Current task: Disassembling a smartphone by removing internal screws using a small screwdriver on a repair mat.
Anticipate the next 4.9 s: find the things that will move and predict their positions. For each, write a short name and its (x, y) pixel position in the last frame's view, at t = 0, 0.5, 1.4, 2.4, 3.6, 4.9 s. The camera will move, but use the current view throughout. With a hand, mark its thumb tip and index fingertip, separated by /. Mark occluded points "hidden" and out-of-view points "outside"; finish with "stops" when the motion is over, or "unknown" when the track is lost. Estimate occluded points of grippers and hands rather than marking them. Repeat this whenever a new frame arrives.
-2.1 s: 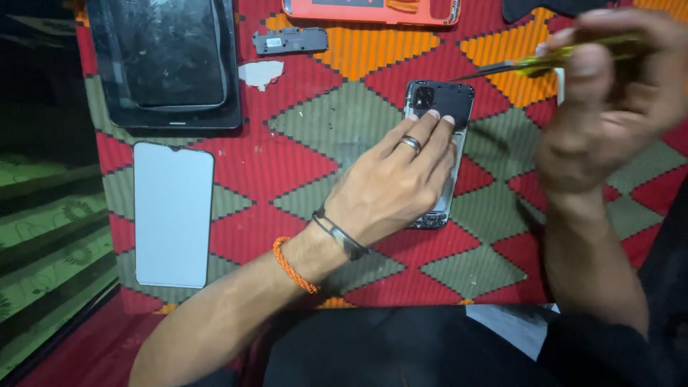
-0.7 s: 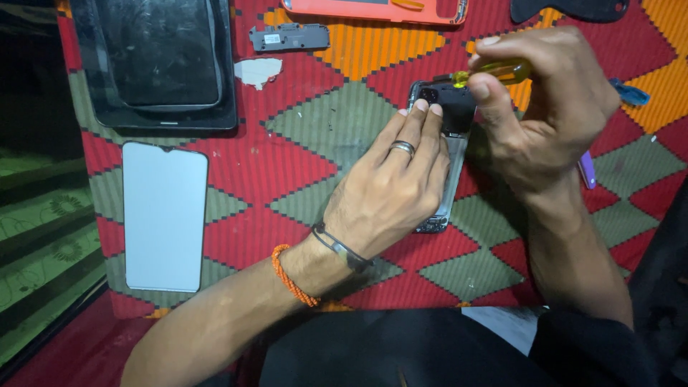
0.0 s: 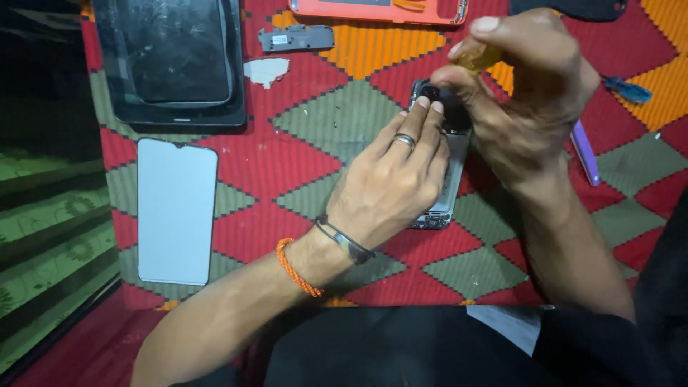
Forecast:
yellow-handled screwdriver: (469, 59) (458, 74) (473, 63) (494, 64) (479, 81) (466, 70)
left hand: (433, 153)/(441, 132) (435, 151)/(444, 131) (449, 158)/(446, 134) (447, 159)/(450, 132) (450, 161)/(449, 137) (451, 152)/(447, 134)
right hand: (432, 77)/(490, 33) (454, 64)/(462, 51) (494, 41)/(486, 23) (467, 72)/(502, 47) (464, 68)/(486, 54) (459, 87)/(486, 65)

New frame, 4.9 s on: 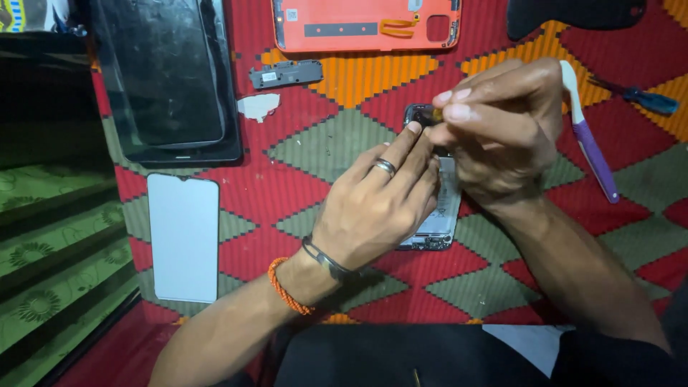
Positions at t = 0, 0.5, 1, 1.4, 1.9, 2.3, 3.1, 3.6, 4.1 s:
yellow-handled screwdriver: (436, 113) (438, 110) (439, 106) (451, 107) (461, 102) (460, 107) (452, 116) (452, 110) (454, 106)
right hand: (431, 130)/(456, 109) (435, 116)/(461, 104) (460, 113)/(463, 87) (462, 118)/(453, 88) (473, 115)/(458, 88) (468, 124)/(449, 86) (456, 127)/(434, 102) (454, 121)/(435, 98) (450, 121)/(441, 92)

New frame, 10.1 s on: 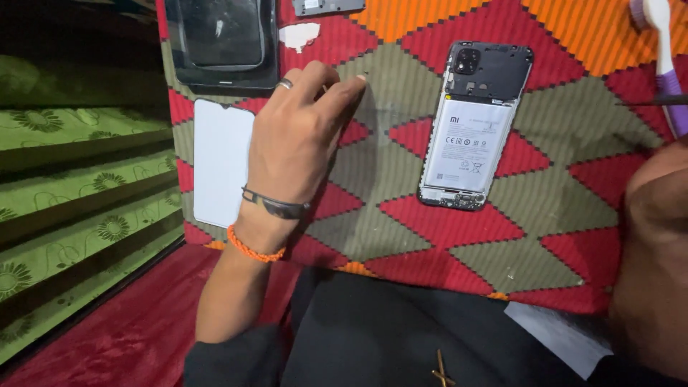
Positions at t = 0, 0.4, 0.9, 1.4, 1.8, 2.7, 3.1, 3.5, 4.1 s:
yellow-handled screwdriver: hidden hidden outside outside (626, 256) (612, 245) (615, 233) (616, 225) (683, 180)
left hand: (353, 96)/(355, 82) (354, 90)/(356, 89) (380, 101)/(373, 107) (505, 179)/(497, 157) (506, 189)/(502, 162) (508, 192)/(510, 166) (511, 186)/(518, 161) (508, 186)/(519, 161) (476, 133)/(507, 100)

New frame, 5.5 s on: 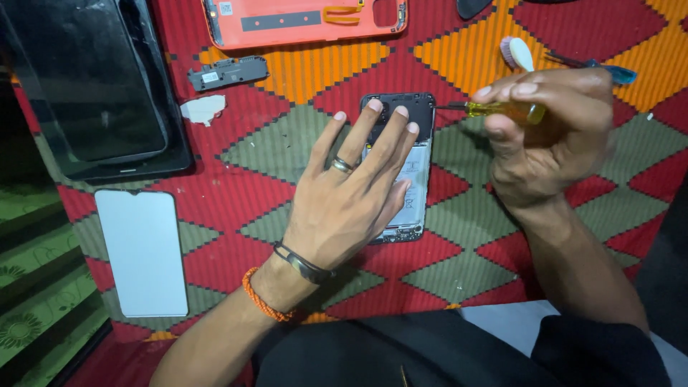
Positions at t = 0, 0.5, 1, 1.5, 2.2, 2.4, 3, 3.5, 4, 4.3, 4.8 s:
yellow-handled screwdriver: (490, 110) (487, 116) (511, 113) (546, 222) (532, 230) (528, 233) (517, 249) (520, 238) (571, 165) (511, 89) (495, 84)
left hand: (408, 173)/(414, 125) (408, 175)/(414, 125) (413, 180)/(417, 148) (446, 256)/(416, 257) (431, 230)/(421, 214) (432, 228)/(422, 216) (431, 228)/(424, 216) (429, 227)/(431, 211) (436, 202)/(434, 145) (435, 203)/(426, 134) (432, 198)/(426, 131)
right hand: (498, 124)/(527, 93) (489, 132)/(521, 103) (533, 125)/(559, 99) (585, 257)/(571, 215) (587, 265)/(558, 226) (582, 272)/(567, 224) (530, 273)/(549, 248) (542, 251)/(567, 233) (608, 191)/(619, 141) (538, 92)/(563, 65) (518, 88)/(547, 63)

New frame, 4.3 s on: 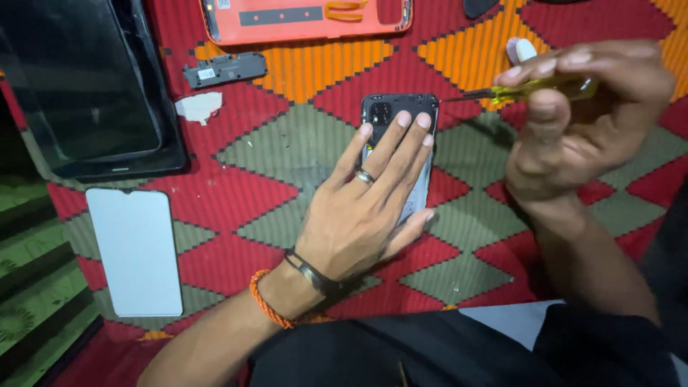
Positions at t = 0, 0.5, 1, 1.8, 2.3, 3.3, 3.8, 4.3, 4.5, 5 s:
yellow-handled screwdriver: (520, 92) (504, 86) (498, 90) (493, 99) (510, 91) (498, 106) (496, 105) (499, 100) (500, 99) (504, 103)
left hand: (437, 206)/(429, 136) (434, 200)/(429, 132) (428, 197)/(429, 133) (426, 202)/(433, 161) (511, 107)/(490, 92) (482, 116)/(480, 107) (482, 115)/(473, 112) (483, 111)/(479, 100) (477, 110)/(488, 90) (480, 114)/(486, 103)
right hand: (549, 97)/(576, 69) (528, 91)/(558, 66) (494, 99)/(535, 67) (490, 108)/(510, 77) (501, 107)/(513, 62) (489, 128)/(514, 88) (505, 131)/(490, 78) (502, 120)/(517, 81) (525, 125)/(499, 72) (487, 123)/(518, 83)

